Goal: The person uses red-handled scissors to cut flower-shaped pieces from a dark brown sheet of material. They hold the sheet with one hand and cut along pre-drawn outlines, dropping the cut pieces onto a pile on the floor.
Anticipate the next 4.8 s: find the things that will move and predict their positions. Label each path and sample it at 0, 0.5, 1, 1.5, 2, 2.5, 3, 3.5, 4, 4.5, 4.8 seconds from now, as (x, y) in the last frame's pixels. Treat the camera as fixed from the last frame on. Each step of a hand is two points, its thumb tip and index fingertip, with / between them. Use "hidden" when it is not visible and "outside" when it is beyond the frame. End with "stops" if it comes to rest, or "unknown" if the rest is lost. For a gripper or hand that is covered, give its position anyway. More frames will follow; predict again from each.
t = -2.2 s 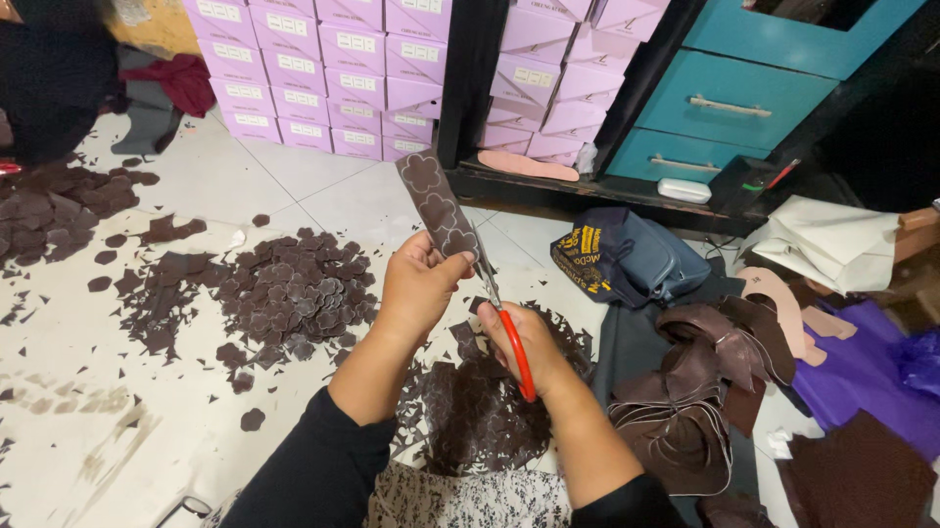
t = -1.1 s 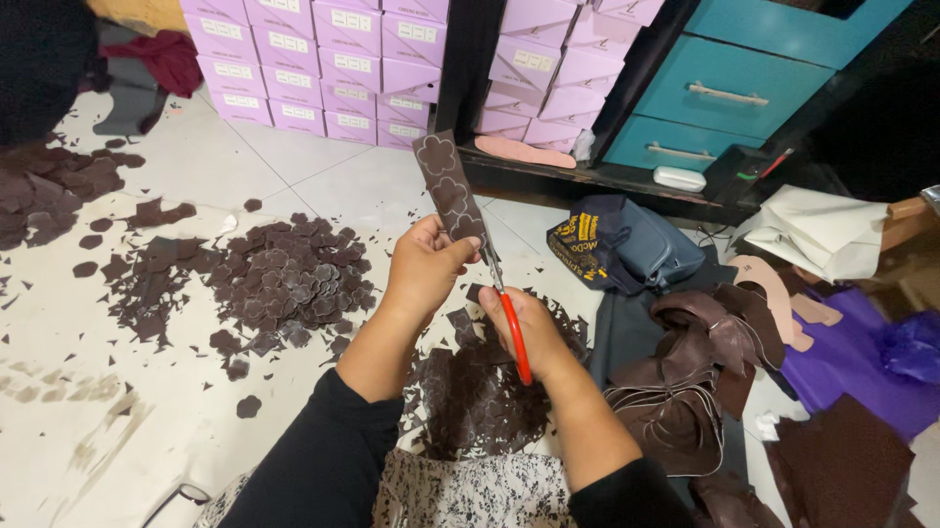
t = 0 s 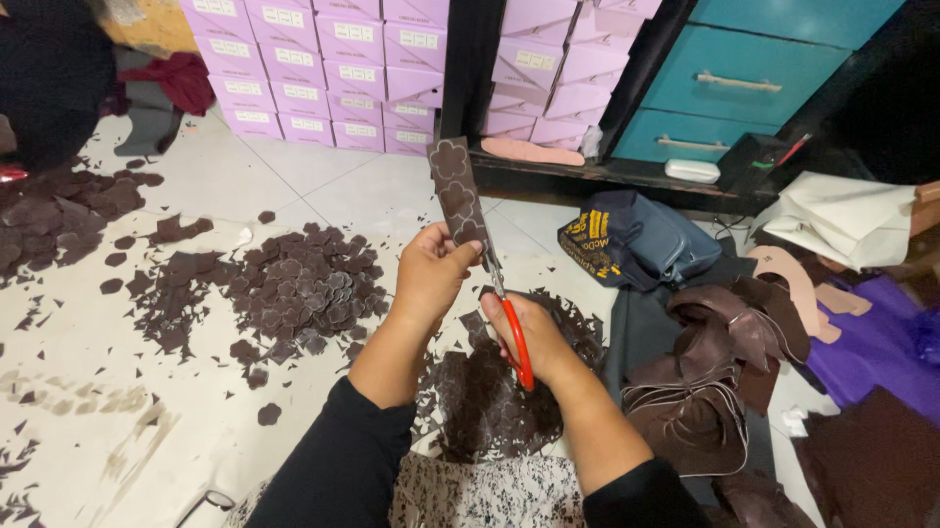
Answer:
dark brown strip with flower outlines: (458, 195) (461, 192) (454, 187) (452, 188) (456, 185) (460, 191) (444, 195) (441, 203) (445, 193) (457, 187) (469, 182)
left hand: (477, 245)/(473, 236) (481, 243)/(476, 236) (478, 238)/(474, 229) (475, 237)/(470, 228) (464, 241)/(459, 230) (476, 242)/(471, 235) (482, 239)/(476, 235) (483, 238)/(480, 235) (480, 234)/(475, 234) (465, 231)/(465, 229) (468, 231)/(469, 230)

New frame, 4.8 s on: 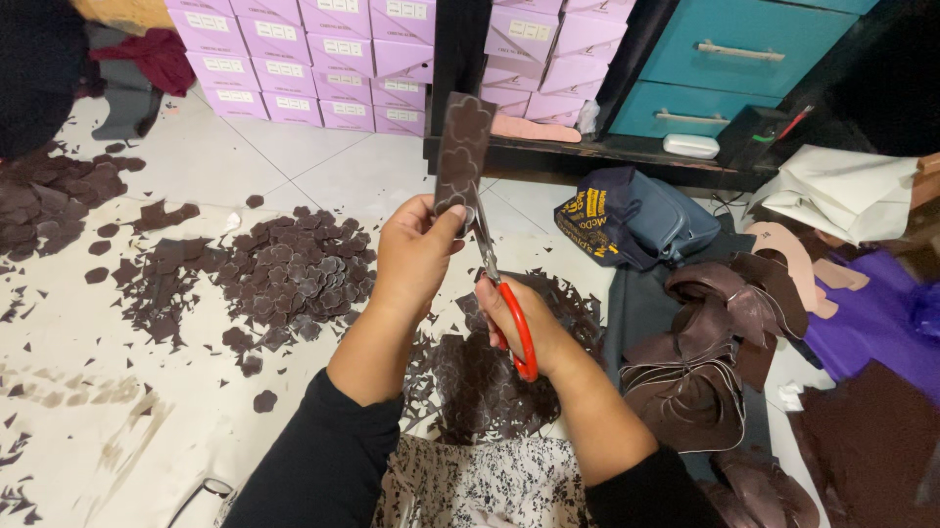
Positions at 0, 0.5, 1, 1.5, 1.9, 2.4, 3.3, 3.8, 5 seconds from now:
dark brown strip with flower outlines: (461, 157) (482, 163) (482, 160) (488, 162) (485, 160) (478, 154) (494, 171) (489, 171) (505, 193)
left hand: (461, 208)/(462, 207) (472, 215)/(473, 215) (474, 213)/(475, 215) (480, 216)/(480, 217) (476, 214)/(477, 216) (470, 209)/(471, 211) (478, 217)/(470, 199) (467, 216)/(464, 198) (462, 220)/(463, 229)

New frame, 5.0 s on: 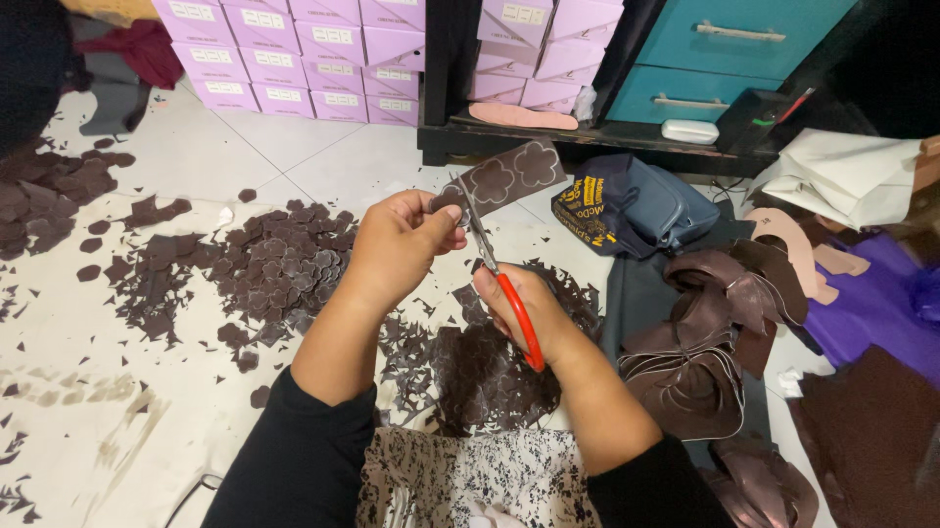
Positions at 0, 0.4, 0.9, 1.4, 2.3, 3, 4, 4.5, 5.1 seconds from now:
dark brown strip with flower outlines: (498, 180) (496, 184) (499, 189) (506, 179) (490, 155) (494, 162) (497, 156) (501, 167) (495, 164)
left hand: (454, 210)/(456, 218) (453, 209)/(454, 219) (457, 211)/(459, 214) (467, 211)/(466, 212) (476, 211)/(475, 217) (482, 215)/(482, 216) (477, 205)/(479, 209) stops

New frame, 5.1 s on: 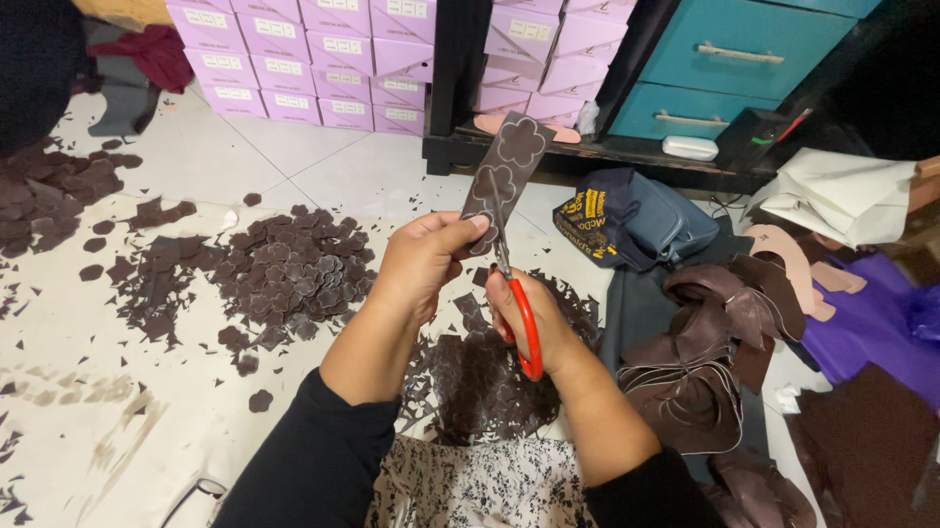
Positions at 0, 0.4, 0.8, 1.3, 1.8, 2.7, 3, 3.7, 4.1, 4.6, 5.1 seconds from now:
red-handled scissors: (510, 280) (506, 280) (507, 282) (501, 287) (497, 288) (499, 295) (498, 296) (507, 287) (500, 288) (507, 283) (509, 286)
dark brown strip with flower outlines: (501, 176) (497, 175) (490, 170) (488, 183) (485, 189) (492, 212) (492, 216) (513, 215) (502, 224) (518, 233) (510, 244)
left hand: (480, 220)/(481, 226) (477, 217)/(479, 224) (473, 214)/(475, 222) (459, 219)/(459, 224) (451, 222)/(451, 226) (456, 237)/(455, 243) (452, 238)/(453, 245) (469, 230)/(471, 242) (459, 228)/(460, 237) (473, 220)/(479, 223) (468, 222)/(470, 233)
right hand: (494, 276)/(493, 304) (492, 278)/(487, 302) (493, 275)/(495, 311) (486, 283)/(497, 314) (474, 287)/(499, 317) (479, 296)/(500, 324) (479, 298)/(503, 326) (490, 285)/(501, 314) (483, 287)/(502, 318) (492, 280)/(497, 313) (492, 282)/(494, 310)

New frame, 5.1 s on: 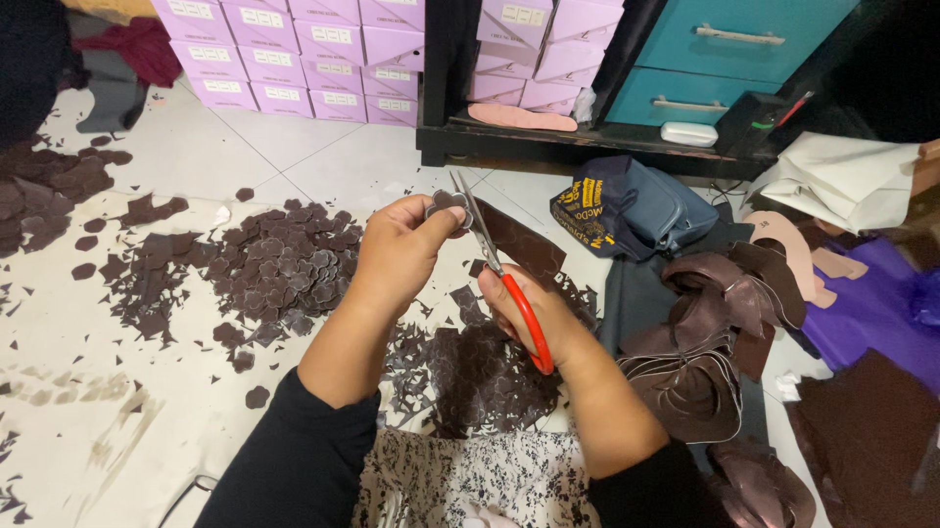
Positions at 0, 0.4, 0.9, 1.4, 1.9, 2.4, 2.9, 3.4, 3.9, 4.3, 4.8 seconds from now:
dark brown strip with flower outlines: (502, 233) (502, 237) (501, 235) (500, 241) (499, 240) (474, 220) (490, 251) (498, 249) (497, 238) (500, 235) (504, 232)
left hand: (459, 212)/(461, 223) (458, 208)/(463, 214) (457, 204)/(466, 213) (453, 211)/(460, 222) (448, 208)/(459, 216) (438, 203)/(446, 205) (452, 228)/(461, 241) (460, 226)/(472, 235) (468, 225)/(465, 227) (465, 226)/(466, 231) (474, 226)/(475, 225)
right hand: (484, 273)/(488, 301) (483, 270)/(486, 302) (488, 274)/(483, 310) (484, 278)/(487, 305) (482, 276)/(482, 304) (493, 275)/(471, 321) (485, 285)/(478, 318) (483, 281)/(492, 314) stops

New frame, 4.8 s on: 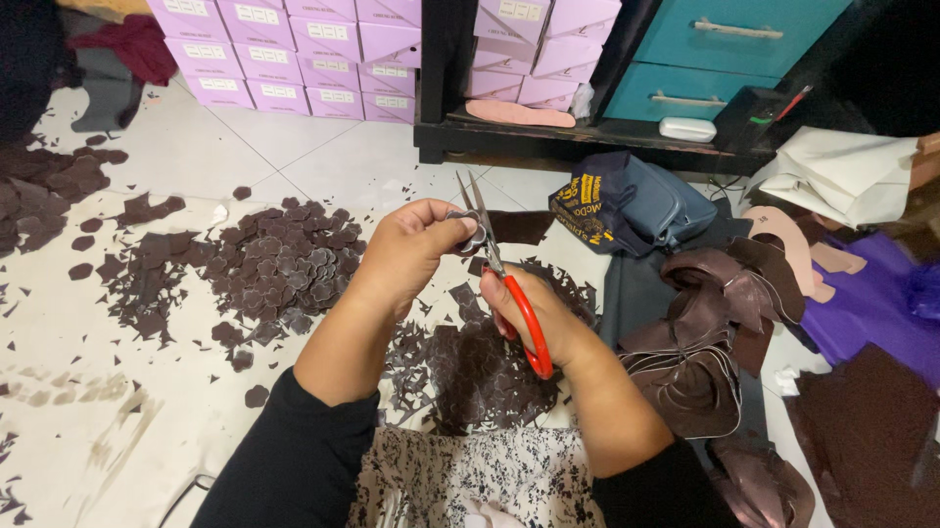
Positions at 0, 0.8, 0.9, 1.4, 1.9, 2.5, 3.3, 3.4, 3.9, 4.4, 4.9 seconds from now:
dark brown strip with flower outlines: (501, 227) (502, 206) (513, 204) (502, 202) (501, 207) (503, 222) (502, 213) (504, 216) (489, 216) (489, 219) (476, 213)
left hand: (471, 222)/(472, 221) (476, 216)/(477, 213) (477, 217)/(478, 214) (475, 212)/(472, 211) (458, 212)/(456, 218) (453, 215)/(446, 222) (480, 215)/(486, 206) (475, 215)/(479, 208) (461, 205)/(460, 213) (461, 206)/(459, 215) (452, 203)/(452, 210)
right hand: (490, 277)/(490, 304) (489, 264)/(485, 294) (491, 263)/(487, 294) (487, 261)/(487, 296) (483, 270)/(491, 303) (480, 279)/(487, 305) (498, 260)/(478, 300) (500, 260)/(476, 299) (492, 268)/(474, 305) stops

